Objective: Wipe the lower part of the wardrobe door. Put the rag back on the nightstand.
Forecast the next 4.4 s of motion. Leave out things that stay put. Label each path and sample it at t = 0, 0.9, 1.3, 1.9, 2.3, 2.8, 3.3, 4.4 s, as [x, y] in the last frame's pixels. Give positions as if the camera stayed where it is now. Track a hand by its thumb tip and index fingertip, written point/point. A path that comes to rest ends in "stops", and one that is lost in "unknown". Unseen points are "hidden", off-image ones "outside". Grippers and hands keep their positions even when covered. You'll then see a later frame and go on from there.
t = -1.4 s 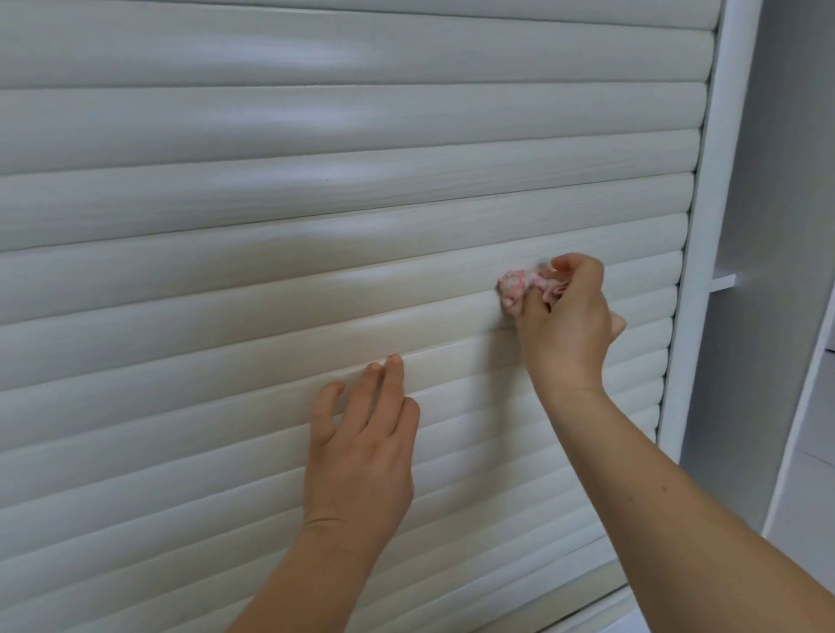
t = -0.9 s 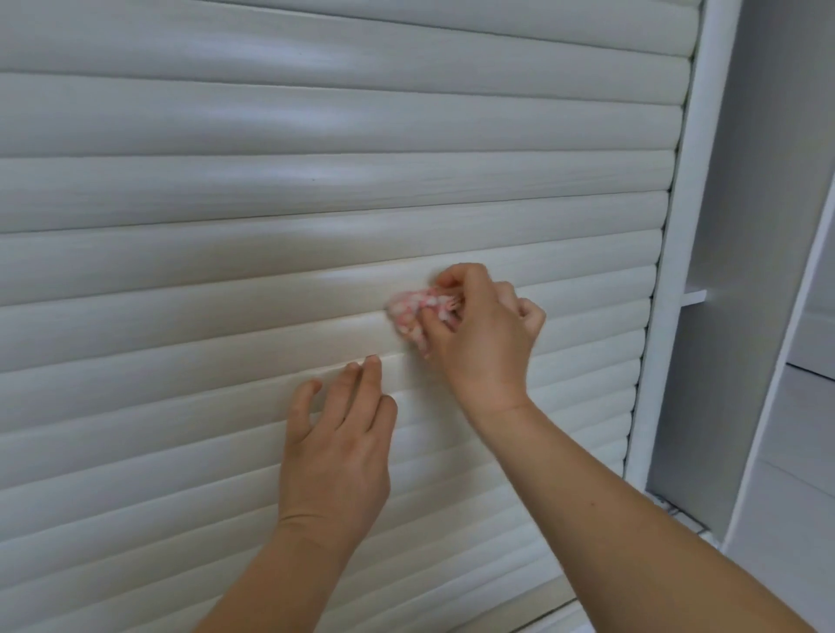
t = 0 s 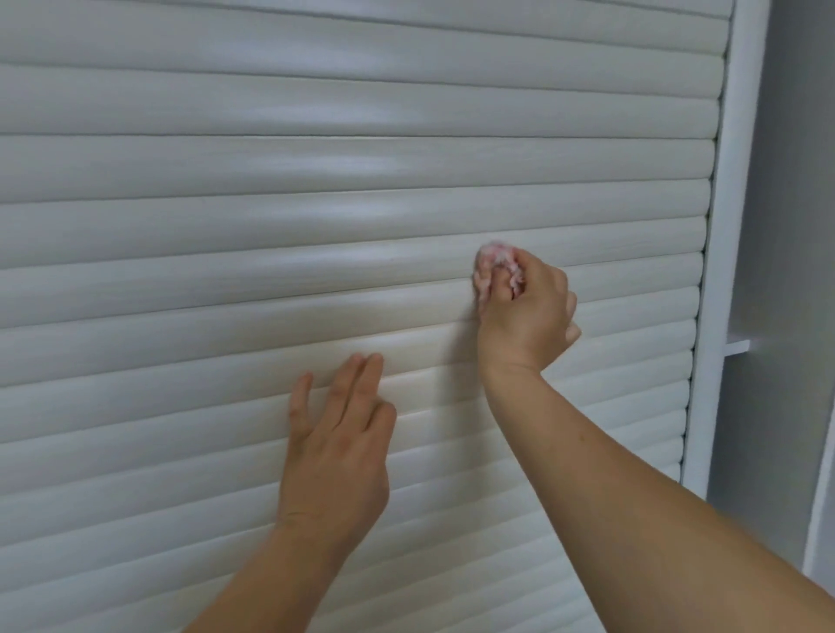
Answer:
pink rag: [497, 268] [410, 315] [457, 410] [339, 399] outside hidden hidden hidden
left hand: [357, 445]/[376, 430] [360, 414]/[379, 390] [415, 441]/[407, 374] [306, 408]/[312, 399] outside unknown
right hand: [509, 268]/[508, 247] [422, 319]/[414, 307] [457, 392]/[447, 386] [360, 365]/[344, 366] [41, 196]/outside unknown

